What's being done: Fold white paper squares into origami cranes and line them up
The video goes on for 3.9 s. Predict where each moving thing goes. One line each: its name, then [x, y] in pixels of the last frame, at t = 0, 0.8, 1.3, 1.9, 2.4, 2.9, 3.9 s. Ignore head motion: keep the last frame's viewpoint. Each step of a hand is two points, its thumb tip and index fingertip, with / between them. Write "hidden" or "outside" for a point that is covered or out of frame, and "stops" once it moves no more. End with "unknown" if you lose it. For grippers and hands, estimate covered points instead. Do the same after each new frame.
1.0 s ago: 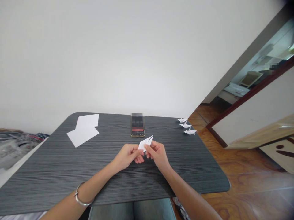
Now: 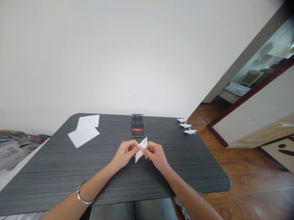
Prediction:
partly folded white paper crane: [142, 149] [140, 149] [139, 146] [137, 148] [138, 144] [142, 143] [140, 141]
left hand: [143, 147]/[140, 153] [141, 145]/[139, 151] [140, 143]/[137, 146] [140, 144]/[137, 148] [138, 142]/[138, 143] [140, 147]/[139, 145] [139, 145]/[138, 146]
right hand: [141, 149]/[146, 153] [140, 149]/[144, 153] [138, 153]/[141, 154] [138, 152]/[142, 154] [142, 147]/[145, 150] [146, 146]/[147, 144] [147, 145]/[148, 146]

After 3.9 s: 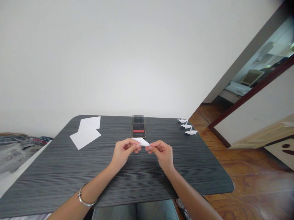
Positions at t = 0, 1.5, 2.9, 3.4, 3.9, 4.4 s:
right hand: [148, 146]/[150, 147] [146, 150]/[148, 151] [150, 143]/[147, 144] [145, 147]/[145, 151] stops

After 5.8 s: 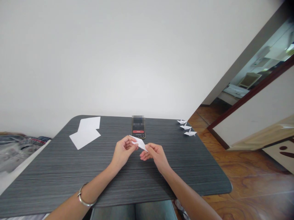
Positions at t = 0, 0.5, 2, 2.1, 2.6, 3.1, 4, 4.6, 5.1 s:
partly folded white paper crane: [140, 143] [139, 143] [140, 143] [140, 143] [140, 142] [138, 146] [139, 147] [140, 150] [141, 150]
left hand: [139, 145]/[136, 143] [138, 144]/[137, 141] [138, 143]/[136, 141] [139, 145]/[136, 141] [136, 141]/[132, 142] [141, 149]/[139, 138] [141, 148]/[142, 146] [141, 150]/[142, 148] [141, 149]/[140, 151]
right hand: [144, 145]/[143, 151] [143, 148]/[142, 150] [142, 150]/[141, 150] [141, 150]/[141, 150] [144, 147]/[147, 147] stops

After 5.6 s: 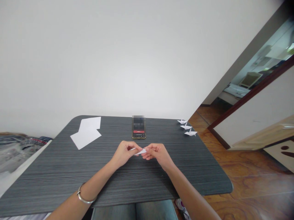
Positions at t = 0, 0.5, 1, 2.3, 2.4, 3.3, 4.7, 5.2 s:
left hand: [142, 150]/[142, 152] [142, 149]/[142, 150] [141, 148]/[141, 150] [142, 148]/[141, 149] [142, 148]/[141, 151] [141, 144]/[142, 150] stops

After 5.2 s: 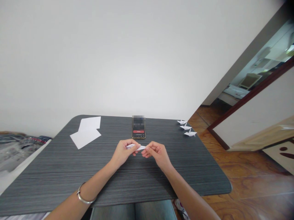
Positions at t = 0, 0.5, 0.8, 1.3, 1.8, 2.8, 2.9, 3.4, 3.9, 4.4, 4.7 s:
right hand: [145, 147]/[145, 151] [144, 147]/[144, 151] [142, 149]/[143, 152] [147, 151]/[139, 147] [147, 146]/[143, 145] [144, 147]/[148, 146] [145, 147]/[148, 145] [144, 147]/[146, 146] [142, 149]/[143, 147] [142, 150]/[144, 149] [143, 150]/[145, 150]

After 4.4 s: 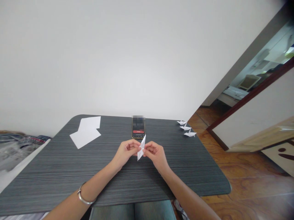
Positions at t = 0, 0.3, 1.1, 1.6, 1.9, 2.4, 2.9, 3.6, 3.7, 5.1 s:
right hand: [142, 150]/[144, 149] [143, 150]/[145, 150] [145, 150]/[144, 153] [144, 148]/[145, 149] [142, 150]/[142, 147] [144, 149]/[144, 147] [144, 151]/[144, 149] [145, 150]/[145, 150] [145, 150]/[146, 150] [144, 149]/[149, 145]

